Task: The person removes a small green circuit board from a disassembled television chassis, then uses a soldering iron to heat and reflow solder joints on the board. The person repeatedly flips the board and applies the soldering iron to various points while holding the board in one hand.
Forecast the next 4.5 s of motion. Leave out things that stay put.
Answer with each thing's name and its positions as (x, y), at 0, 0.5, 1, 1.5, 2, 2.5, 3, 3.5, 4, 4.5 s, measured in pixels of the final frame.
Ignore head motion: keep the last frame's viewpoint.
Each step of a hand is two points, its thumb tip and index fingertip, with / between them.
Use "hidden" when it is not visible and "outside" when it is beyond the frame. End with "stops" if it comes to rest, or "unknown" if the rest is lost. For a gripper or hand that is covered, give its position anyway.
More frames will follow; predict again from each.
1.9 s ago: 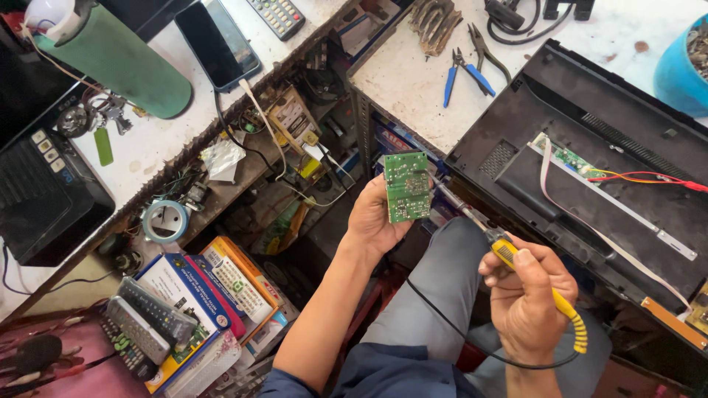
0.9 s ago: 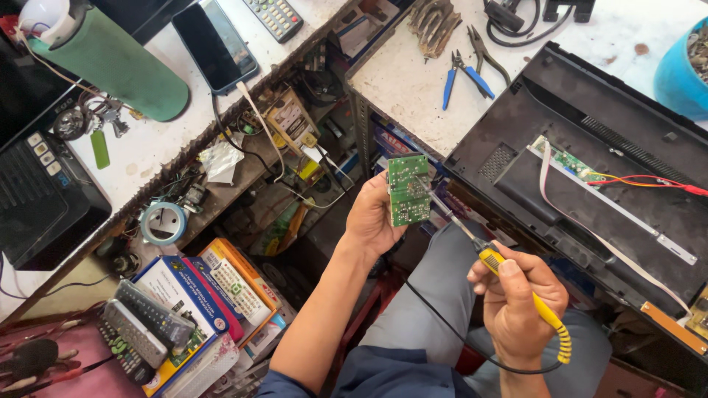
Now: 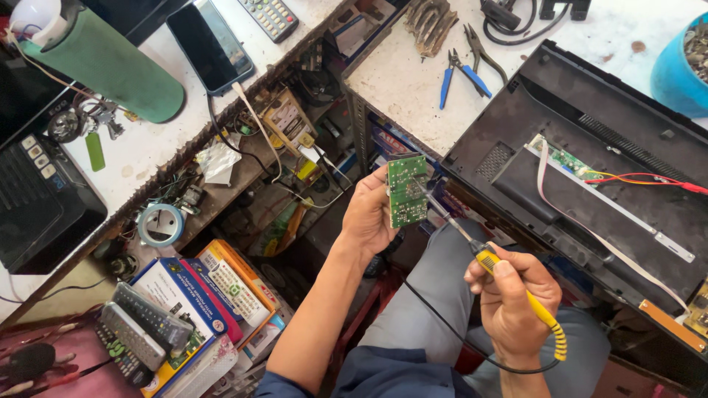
small green circuit board: (407, 191) (407, 191) (409, 193) (413, 195) (415, 195) (410, 196) (414, 196) (423, 195) (463, 191) (518, 197)
yellow soldering iron: (491, 263) (480, 271) (499, 265) (497, 266) (495, 267) (491, 266) (494, 266) (512, 261) (496, 226) (560, 225)
left hand: (405, 182)/(417, 163) (403, 182)/(413, 166) (406, 183)/(420, 168) (409, 185)/(422, 170) (409, 186)/(421, 171) (405, 185)/(416, 169) (409, 184)/(424, 170) (412, 181)/(425, 171) (449, 189)/(451, 185) (444, 171)/(451, 171)
right hand: (505, 264)/(494, 251) (488, 273)/(486, 255) (514, 266)/(501, 254) (515, 268)/(501, 255) (512, 270)/(500, 258) (508, 270)/(496, 257) (513, 269)/(499, 259) (531, 267)/(519, 250) (470, 222)/(487, 209) (543, 219)/(553, 216)

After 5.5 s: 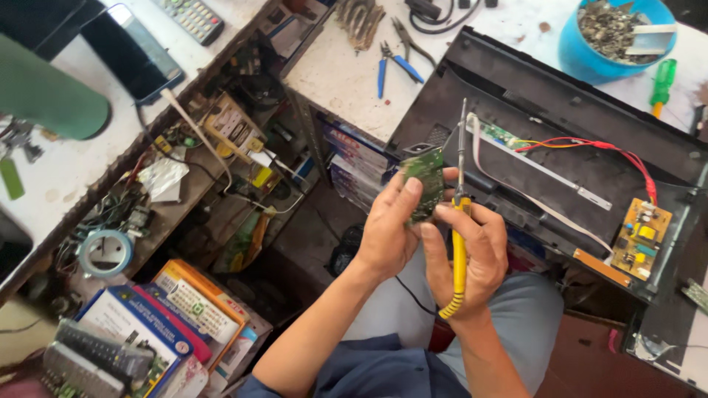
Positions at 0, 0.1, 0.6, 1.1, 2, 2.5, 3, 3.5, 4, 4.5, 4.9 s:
small green circuit board: (423, 182) (402, 186) (301, 202) (318, 190) (338, 189) stops
yellow soldering iron: (460, 216) (456, 220) (364, 175) (403, 233) (413, 250) (415, 254) (414, 258) (414, 259) (411, 260) (415, 257) (417, 258)
left hand: (415, 182)/(435, 159) (380, 177)/(414, 162) (266, 196)/(309, 179) (286, 179)/(323, 169) (307, 178)/(344, 169) stops
right hand: (435, 224)/(451, 208) (434, 231)/(443, 210) (351, 184)/(353, 166) (406, 233)/(404, 216) (420, 251)/(416, 237) (422, 254)/(419, 240) (422, 259)/(417, 245) (421, 260)/(417, 246) (418, 260)/(414, 246) (426, 256)/(419, 244) (427, 260)/(420, 247)

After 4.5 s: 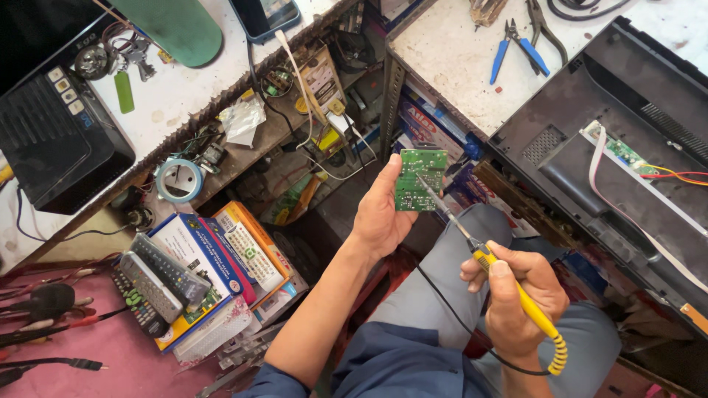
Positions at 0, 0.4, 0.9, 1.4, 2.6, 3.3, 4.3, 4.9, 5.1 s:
small green circuit board: (420, 179) (418, 178) (414, 182) (410, 180) (365, 167) (376, 176) (536, 287) (682, 299) (682, 284)
yellow soldering iron: (488, 262) (490, 263) (505, 255) (514, 258) (444, 221) (492, 246) outside outside outside
left hand: (391, 156)/(431, 158) (390, 155)/(430, 156) (398, 154)/(425, 167) (393, 150)/(422, 164) (340, 148)/(375, 150) (352, 154)/(386, 157) (527, 267)/(549, 259) (675, 285)/(687, 268) (676, 274)/(684, 260)
right hand: (501, 264)/(494, 249) (502, 268)/(496, 253) (512, 259)/(505, 245) (530, 262)/(519, 249) (442, 218)/(436, 204) (506, 243)/(486, 240) outside outside outside

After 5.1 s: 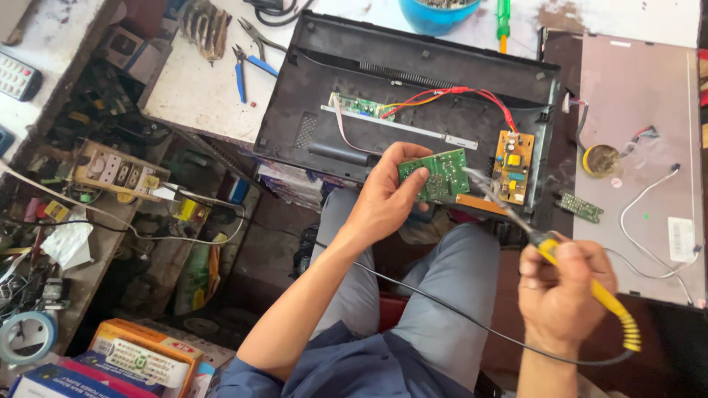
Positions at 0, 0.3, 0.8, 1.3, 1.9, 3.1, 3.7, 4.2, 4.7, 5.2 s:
small green circuit board: (436, 176) (432, 176) (434, 178) (433, 176) (418, 171) (412, 148) (405, 152) (404, 154) (405, 165) (409, 170)
yellow soldering iron: (553, 251) (524, 233) (522, 234) (517, 234) (493, 232) (509, 220) (483, 181) (472, 174) (463, 199) (449, 232)
left hand: (425, 171)/(429, 157) (424, 170)/(426, 157) (425, 172)/(427, 159) (424, 171)/(425, 158) (407, 163)/(410, 153) (405, 137)/(402, 122) (394, 137)/(397, 130) (397, 138)/(397, 134) (400, 145)/(398, 142) (404, 157)/(408, 146)
right hand: (572, 250)/(560, 255) (538, 230)/(528, 230) (535, 230)/(525, 233) (533, 231)/(523, 234) (504, 232)/(499, 225) (518, 218)/(517, 212) (484, 168)/(482, 166) (468, 161)/(471, 162) (456, 187)/(463, 184) (445, 224)/(453, 215)

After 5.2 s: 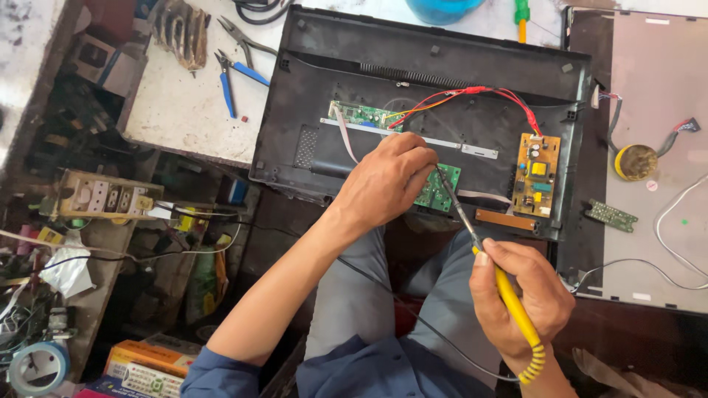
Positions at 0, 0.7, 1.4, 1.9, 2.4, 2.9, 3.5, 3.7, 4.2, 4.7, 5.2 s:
yellow soldering iron: (488, 261) (495, 252) (499, 252) (498, 250) (496, 249) (511, 243) (529, 232) (532, 227) (533, 235) (543, 216) (544, 216)
left hand: (430, 173)/(434, 160) (433, 173)/(435, 160) (436, 171)/(436, 157) (435, 171)/(436, 156) (435, 171)/(435, 156) (430, 178)/(439, 145) (429, 186)/(419, 113) (427, 184)/(412, 112) (430, 192)/(420, 138) (428, 190)/(422, 157) (428, 187)/(423, 155)
right hand: (483, 252)/(492, 242) (490, 242)/(499, 235) (495, 241)/(503, 235) (493, 238)/(502, 235) (491, 238)/(500, 233) (508, 234)/(513, 223) (530, 226)/(524, 217) (550, 226)/(540, 217) (533, 224)/(530, 215) (543, 210)/(540, 203) (539, 224)/(532, 205)

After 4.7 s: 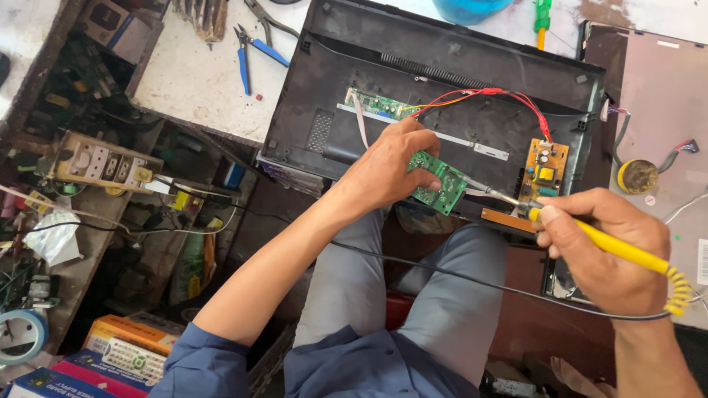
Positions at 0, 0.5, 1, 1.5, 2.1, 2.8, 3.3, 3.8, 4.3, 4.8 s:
small green circuit board: (438, 182) (438, 182) (436, 179) (437, 176) (443, 166) (454, 162) (480, 211) (472, 216) (472, 216) (422, 209)
yellow soldering iron: (550, 219) (551, 220) (580, 202) (565, 226) (568, 248) (569, 254) (542, 231) (534, 231) (521, 212) (558, 232)
left hand: (437, 185)/(434, 152) (437, 182)/(436, 151) (433, 182)/(433, 152) (426, 200)/(442, 144) (444, 206)/(429, 131) (447, 188)/(450, 131) (457, 231)/(460, 221) (471, 230)/(484, 188) (437, 235)/(479, 193) (402, 175)/(432, 174)
right hand: (550, 214)/(548, 206) (545, 227)/(539, 208) (592, 199)/(582, 203) (571, 217)/(566, 220) (574, 242)/(572, 240) (582, 254)/(581, 247) (498, 249)/(527, 220) (468, 262)/(520, 222) (454, 239)/(511, 187) (564, 264)/(578, 216)

